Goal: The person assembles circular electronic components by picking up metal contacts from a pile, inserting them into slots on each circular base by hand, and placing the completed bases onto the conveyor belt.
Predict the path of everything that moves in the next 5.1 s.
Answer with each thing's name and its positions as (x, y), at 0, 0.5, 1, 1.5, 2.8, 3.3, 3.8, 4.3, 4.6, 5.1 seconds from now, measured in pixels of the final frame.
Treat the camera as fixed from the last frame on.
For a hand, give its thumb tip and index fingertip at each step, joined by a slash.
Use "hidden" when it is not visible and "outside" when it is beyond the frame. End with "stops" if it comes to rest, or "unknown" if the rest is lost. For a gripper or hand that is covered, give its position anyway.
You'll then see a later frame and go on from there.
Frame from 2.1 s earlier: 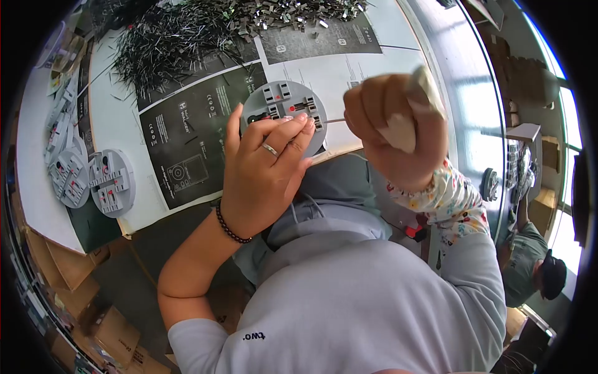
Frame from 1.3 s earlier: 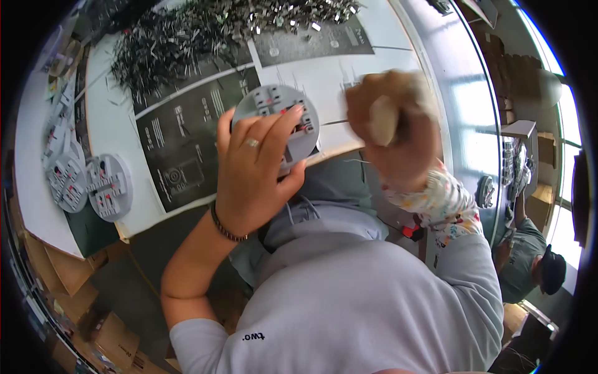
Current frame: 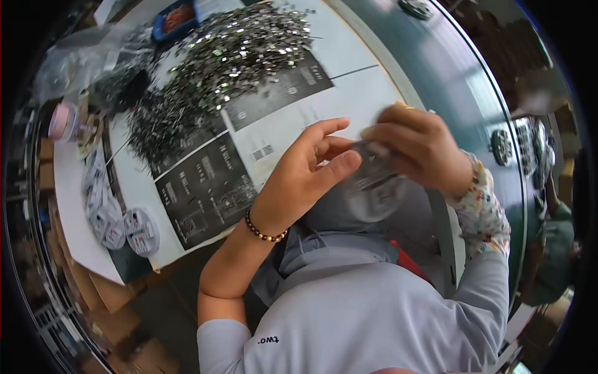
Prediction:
round gray plastic base: (371, 182) (247, 177) (234, 188) (251, 174) (258, 171) (257, 170) (259, 169) (261, 170) stops
small screwdriver: hidden hidden (278, 142) hidden (298, 170) (290, 167) (285, 166) hidden hidden hidden
small shiny metal contact: hidden hidden (241, 161) hidden (272, 170) (270, 170) (271, 168) hidden hidden hidden
left hand: (348, 164)/(341, 125) (234, 193)/(212, 168) (225, 166)/(237, 163) (255, 181)/(254, 172) (264, 177)/(257, 179) (259, 176)/(252, 176) (265, 175)/(256, 171) (266, 181)/(258, 171) (179, 154)/(172, 155) (170, 151)/(166, 146)
right hand: (388, 143)/(371, 131) (285, 92)/(269, 86) (269, 157)/(244, 145) (302, 194)/(283, 188) (295, 166)/(274, 161) (290, 165)/(274, 161) (286, 163)/(275, 160) (309, 186)/(277, 167) (311, 180)/(277, 166) (271, 87)/(255, 85)

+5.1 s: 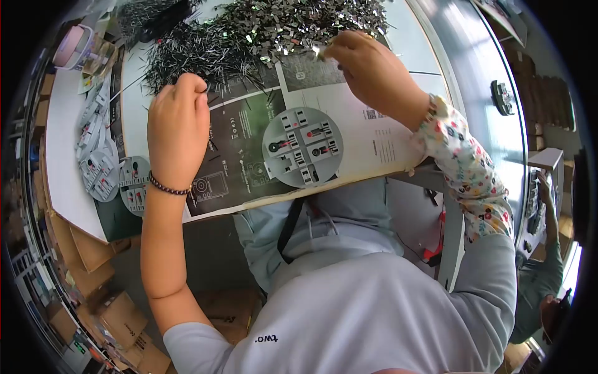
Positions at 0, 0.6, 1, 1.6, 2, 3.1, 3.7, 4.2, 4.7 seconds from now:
small screwdriver: hidden hidden (372, 123) (371, 132) (372, 132) (352, 120) (342, 138) hidden hidden
thin dark metal strip: (206, 91) (253, 112) (292, 117) (317, 152) (319, 151) hidden hidden hidden hidden
small shiny metal contact: hidden hidden hidden hidden (354, 116) (334, 146) (328, 138) (327, 146) (326, 153)
left hand: (202, 95)/(199, 87) (243, 118)/(246, 106) (292, 122)/(290, 115) (302, 154)/(304, 151) (303, 148)/(307, 145) (321, 147)/(315, 145) (318, 151)/(317, 146) (308, 164)/(319, 152) (307, 164)/(315, 146)
right hand: (343, 58)/(326, 49) (343, 69)/(332, 60) (375, 115)/(356, 106) (369, 128)/(359, 118) (371, 130)/(362, 117) (347, 135)/(337, 139) (345, 141)/(336, 132) (353, 163)/(337, 145) (355, 171)/(336, 146)

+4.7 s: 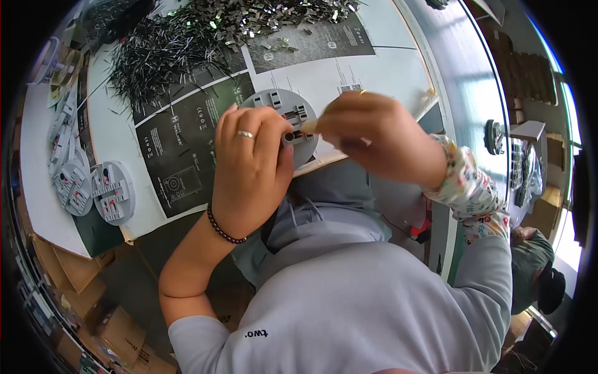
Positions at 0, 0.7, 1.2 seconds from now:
left hand: (282, 147)/(290, 127) (296, 167)/(300, 136) unknown
right hand: (335, 150)/(312, 125) (313, 74)/(332, 110) (345, 109)/(357, 146)

